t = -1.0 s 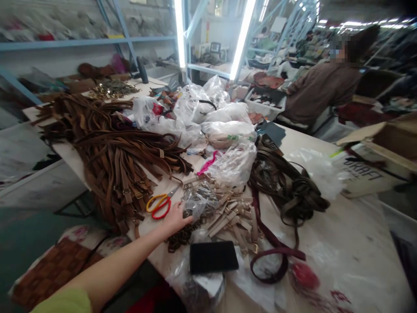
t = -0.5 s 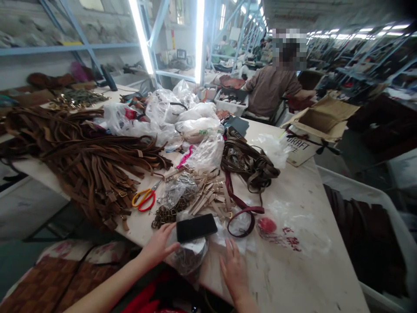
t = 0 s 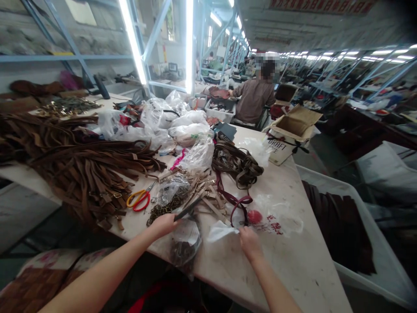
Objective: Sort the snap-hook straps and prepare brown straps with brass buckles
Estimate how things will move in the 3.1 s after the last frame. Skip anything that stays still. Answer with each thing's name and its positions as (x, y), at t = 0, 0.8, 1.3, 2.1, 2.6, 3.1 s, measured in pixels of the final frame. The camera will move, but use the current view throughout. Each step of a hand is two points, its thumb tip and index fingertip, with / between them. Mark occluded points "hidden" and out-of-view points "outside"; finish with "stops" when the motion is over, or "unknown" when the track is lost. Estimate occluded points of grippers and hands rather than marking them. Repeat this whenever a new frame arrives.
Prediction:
black smartphone: (188, 209) (214, 245) (227, 242) stops
white tissue sheet: (222, 231) (259, 246) (242, 264) (240, 273) (250, 269) (256, 278)
clear labelled bag of metal hardware: (183, 243) (183, 243) (183, 243) (186, 238) (209, 239) (209, 236)
left hand: (180, 220)/(179, 221) (213, 260)/(210, 260) (226, 257)/(226, 254) (182, 238)/(177, 221) (208, 245)/(209, 228) (197, 220)/(197, 218)
right hand: (242, 235)/(240, 236) (263, 250)/(254, 248) (249, 288)/(242, 274) (230, 293)/(225, 262) (215, 267)/(223, 249) (234, 283)/(241, 261)

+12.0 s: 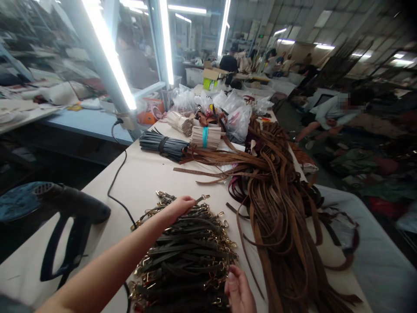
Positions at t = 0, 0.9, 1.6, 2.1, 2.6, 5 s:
small thread snips: hidden hidden hidden (257, 308) (244, 302) hidden
olive strap with brass snap hooks: (190, 204) outside hidden hidden hidden hidden
left hand: (197, 203)/(197, 208) outside (201, 284)/(206, 272) (168, 235)/(170, 235) (193, 254)/(194, 252) (187, 238)/(190, 233)
right hand: (232, 274)/(228, 267) outside/(245, 309) unknown

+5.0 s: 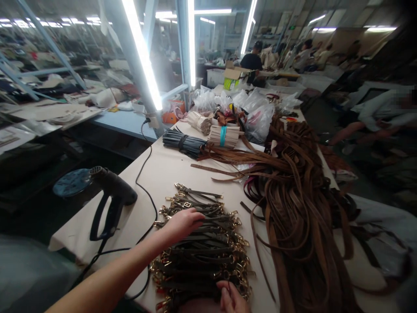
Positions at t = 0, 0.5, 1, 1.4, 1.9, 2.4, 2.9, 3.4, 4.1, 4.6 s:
small thread snips: hidden hidden outside (265, 312) (269, 309) (243, 279) (249, 289) hidden hidden hidden
olive strap with brass snap hooks: hidden hidden hidden hidden (227, 248) (229, 258) (232, 264) (227, 279) hidden hidden
left hand: (201, 223)/(204, 219) (213, 220)/(215, 218) (200, 225)/(200, 221) (226, 255)/(227, 254) (227, 249)/(227, 251) (227, 258)/(229, 259) (223, 269)/(224, 270) (224, 287)/(222, 289) (185, 283)/(187, 261) (181, 292)/(180, 285)

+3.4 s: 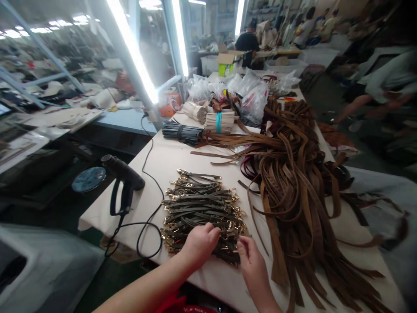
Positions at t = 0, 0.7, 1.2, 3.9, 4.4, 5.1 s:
left hand: (216, 235)/(215, 237) (186, 237)/(187, 221) (184, 244)/(183, 239) (204, 186)/(204, 193) (203, 191)/(202, 192) (214, 242)/(216, 242)
right hand: (240, 243)/(238, 239) (223, 256)/(226, 250) (205, 272)/(211, 265) (211, 226)/(208, 233) (216, 240)/(212, 248) (228, 248)/(223, 255)

